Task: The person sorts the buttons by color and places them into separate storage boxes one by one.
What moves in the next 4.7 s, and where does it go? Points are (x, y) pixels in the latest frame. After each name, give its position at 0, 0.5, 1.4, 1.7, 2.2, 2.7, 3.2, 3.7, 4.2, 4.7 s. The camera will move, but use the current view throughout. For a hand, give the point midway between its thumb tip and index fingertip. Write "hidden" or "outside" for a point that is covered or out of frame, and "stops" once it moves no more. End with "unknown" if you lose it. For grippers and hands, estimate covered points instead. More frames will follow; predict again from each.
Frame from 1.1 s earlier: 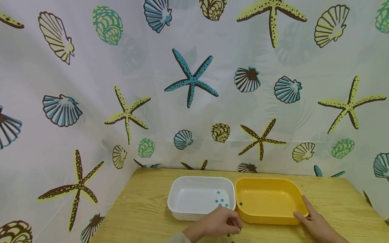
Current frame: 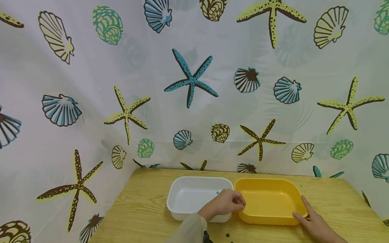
left hand: (229, 198) (231, 196) (233, 191) (233, 191) (233, 189) (230, 203) (224, 223) (221, 231) stops

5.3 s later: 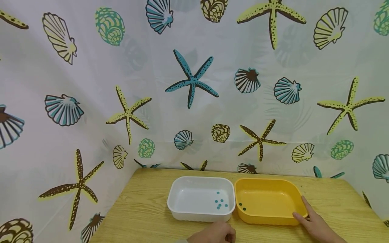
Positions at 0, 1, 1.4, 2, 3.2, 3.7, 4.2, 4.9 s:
dark green button: hidden (244, 232) (250, 220) (246, 206) (246, 196) (245, 196) (245, 207) (245, 207)
left hand: (221, 234) (230, 220) (235, 211) (232, 198) (231, 189) (231, 188) (230, 188) (224, 213)

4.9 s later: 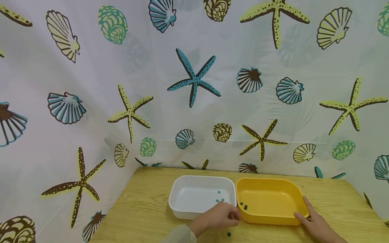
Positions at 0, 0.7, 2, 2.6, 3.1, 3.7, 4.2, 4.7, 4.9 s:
dark green button: (229, 234) (229, 234) hidden hidden (236, 232) (248, 218) (256, 208) (258, 205) (258, 204)
left hand: (225, 212) (218, 226) (218, 228) (217, 228) (223, 222) (233, 208) (241, 200) (243, 197) (242, 196)

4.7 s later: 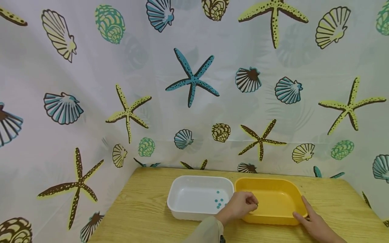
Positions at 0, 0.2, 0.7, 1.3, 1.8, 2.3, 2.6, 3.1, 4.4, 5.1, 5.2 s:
left hand: (241, 197) (241, 196) (241, 194) (241, 192) (241, 192) (241, 207) (237, 225) (235, 241) (234, 240) (227, 237) (226, 236)

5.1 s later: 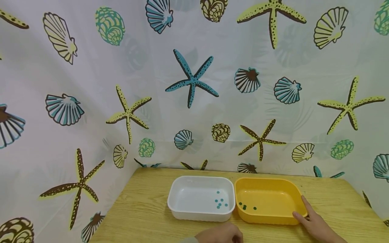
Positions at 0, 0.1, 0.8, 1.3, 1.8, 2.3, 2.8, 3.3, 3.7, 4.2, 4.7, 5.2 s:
dark green button: hidden hidden (237, 232) (239, 223) (241, 209) (239, 198) (242, 194) (243, 192) (244, 191) (244, 191) (244, 191) (240, 200)
left hand: (227, 236) (226, 236) (223, 222) (225, 213) (226, 201) (225, 191) (228, 188) (229, 185) (229, 184) (229, 184) (229, 182) (230, 186)

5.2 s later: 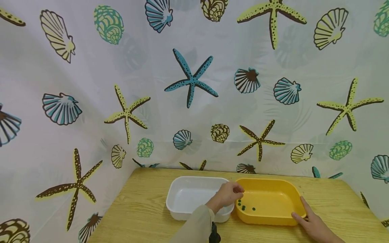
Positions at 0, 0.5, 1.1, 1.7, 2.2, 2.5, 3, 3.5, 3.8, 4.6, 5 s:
dark green button: hidden hidden hidden hidden hidden hidden hidden (239, 240) (244, 228) (241, 206) (238, 197)
left hand: (229, 186) (234, 212) (229, 239) (233, 242) outside outside (229, 240) (226, 228) (229, 218) (226, 197) (224, 190)

